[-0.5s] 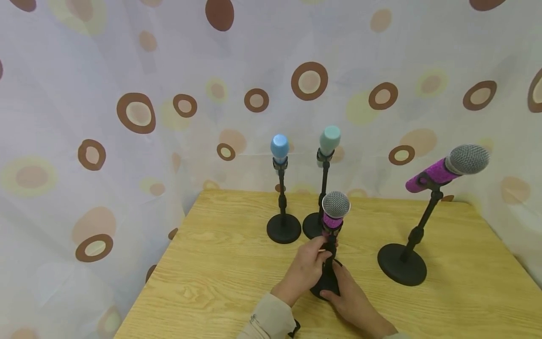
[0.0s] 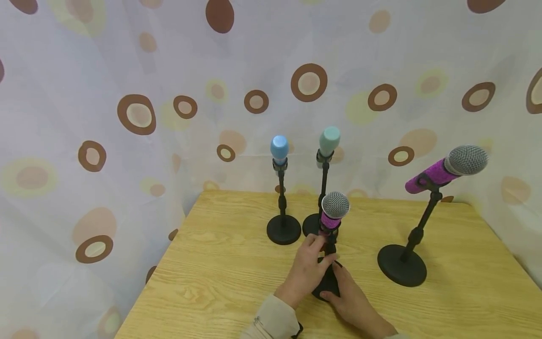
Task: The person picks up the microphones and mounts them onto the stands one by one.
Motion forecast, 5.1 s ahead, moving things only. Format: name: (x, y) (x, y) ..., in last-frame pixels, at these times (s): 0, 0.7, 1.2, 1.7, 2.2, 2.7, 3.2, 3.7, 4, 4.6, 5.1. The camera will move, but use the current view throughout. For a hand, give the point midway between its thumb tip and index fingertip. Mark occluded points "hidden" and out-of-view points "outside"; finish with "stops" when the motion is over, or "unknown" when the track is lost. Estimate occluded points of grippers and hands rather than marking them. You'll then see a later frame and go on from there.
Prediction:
black stand with purple glitter microphone: (330, 245) (330, 245) (330, 244) (331, 242) (332, 237) (332, 232) stops
left hand: (339, 248) (338, 245) (339, 240) (339, 235) (341, 229) (343, 223) (342, 218) stops
right hand: (331, 271) (330, 271) (330, 272) (330, 271) (329, 271) (330, 272) (330, 272) (330, 265) (328, 247) (336, 245) (336, 247)

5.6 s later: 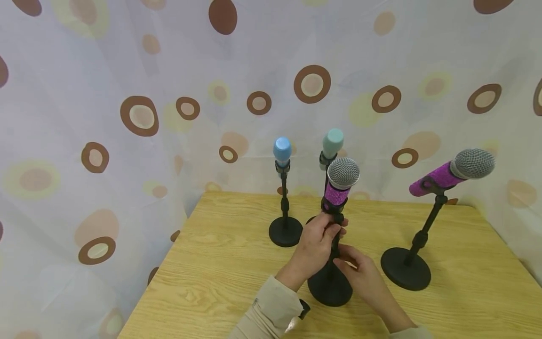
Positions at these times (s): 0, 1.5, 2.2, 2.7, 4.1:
left hand: (347, 221) (349, 225) (352, 229) (350, 239) (348, 255)
right hand: (336, 248) (336, 251) (335, 255) (334, 256) (335, 285)

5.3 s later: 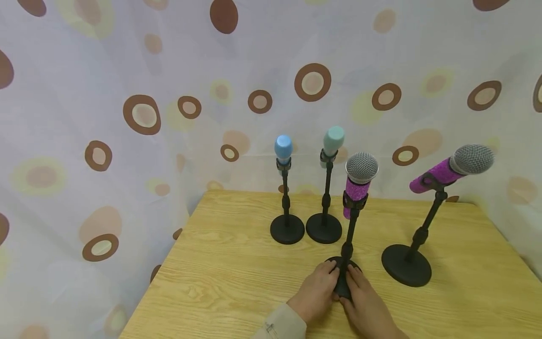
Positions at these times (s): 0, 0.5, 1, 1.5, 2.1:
black stand with purple glitter microphone: (352, 223) (360, 214) (364, 207) (368, 203) (370, 198)
left hand: (342, 277) (348, 266) (353, 259) (356, 253) (359, 246)
right hand: (346, 279) (354, 267) (358, 260) (362, 255) (366, 250)

